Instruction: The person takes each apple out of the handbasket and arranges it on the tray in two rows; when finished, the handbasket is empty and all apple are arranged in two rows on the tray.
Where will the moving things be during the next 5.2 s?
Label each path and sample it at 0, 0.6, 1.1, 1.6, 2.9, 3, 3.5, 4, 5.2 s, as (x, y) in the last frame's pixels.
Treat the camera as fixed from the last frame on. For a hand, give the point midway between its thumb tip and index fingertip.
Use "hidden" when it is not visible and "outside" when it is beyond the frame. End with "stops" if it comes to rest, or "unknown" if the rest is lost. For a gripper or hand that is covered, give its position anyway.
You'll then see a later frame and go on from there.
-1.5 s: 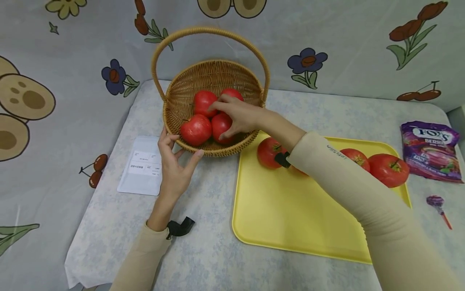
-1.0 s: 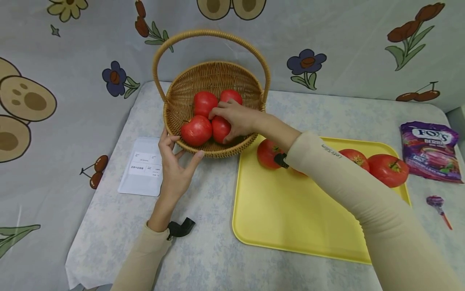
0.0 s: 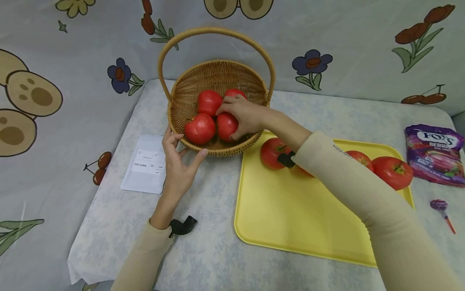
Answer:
red apple: (228, 126) (235, 115) (245, 112) (269, 139) (275, 199) stops
right hand: (225, 127) (233, 116) (247, 113) (273, 142) (280, 202) (281, 202) (279, 203) (282, 204) (238, 127)

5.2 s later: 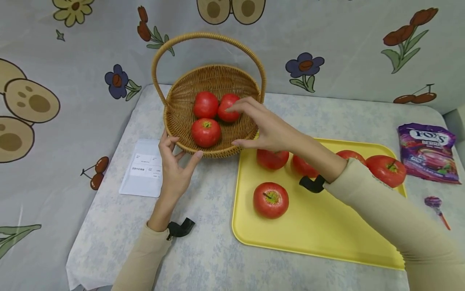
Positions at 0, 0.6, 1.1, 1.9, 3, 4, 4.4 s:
red apple: (206, 133) (206, 133) (205, 132) (206, 130) (243, 121) (298, 164) (310, 178)
right hand: (233, 129) (204, 125) (203, 134) (204, 132) (244, 124) (304, 173) (315, 188)

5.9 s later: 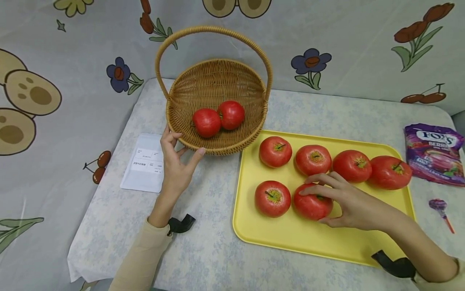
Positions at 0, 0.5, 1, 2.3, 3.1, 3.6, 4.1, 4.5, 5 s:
right hand: (315, 210) (312, 212) (310, 215) (289, 171) (223, 115) (223, 117) (226, 118) (228, 112) (238, 114)

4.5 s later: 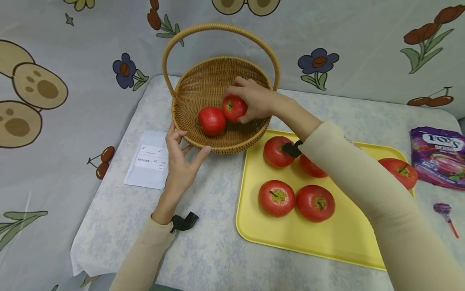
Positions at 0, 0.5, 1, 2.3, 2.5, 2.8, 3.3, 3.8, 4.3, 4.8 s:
red apple: (235, 108) (246, 112) (295, 139) (362, 207) (360, 207) (360, 207) (358, 208) stops
right hand: (234, 110) (245, 113) (298, 144) (367, 209) (366, 209) (366, 210) (366, 215) (344, 183) (263, 135) (227, 113)

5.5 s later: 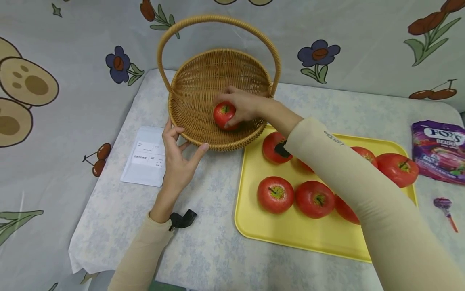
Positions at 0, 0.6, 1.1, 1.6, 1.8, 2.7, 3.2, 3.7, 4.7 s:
red apple: (227, 116) (226, 114) (243, 107) (293, 122) (314, 134) (386, 181) (416, 201) (405, 214) hidden
right hand: (222, 116) (221, 116) (239, 110) (295, 129) (317, 141) (389, 185) (420, 201) (407, 216) unknown

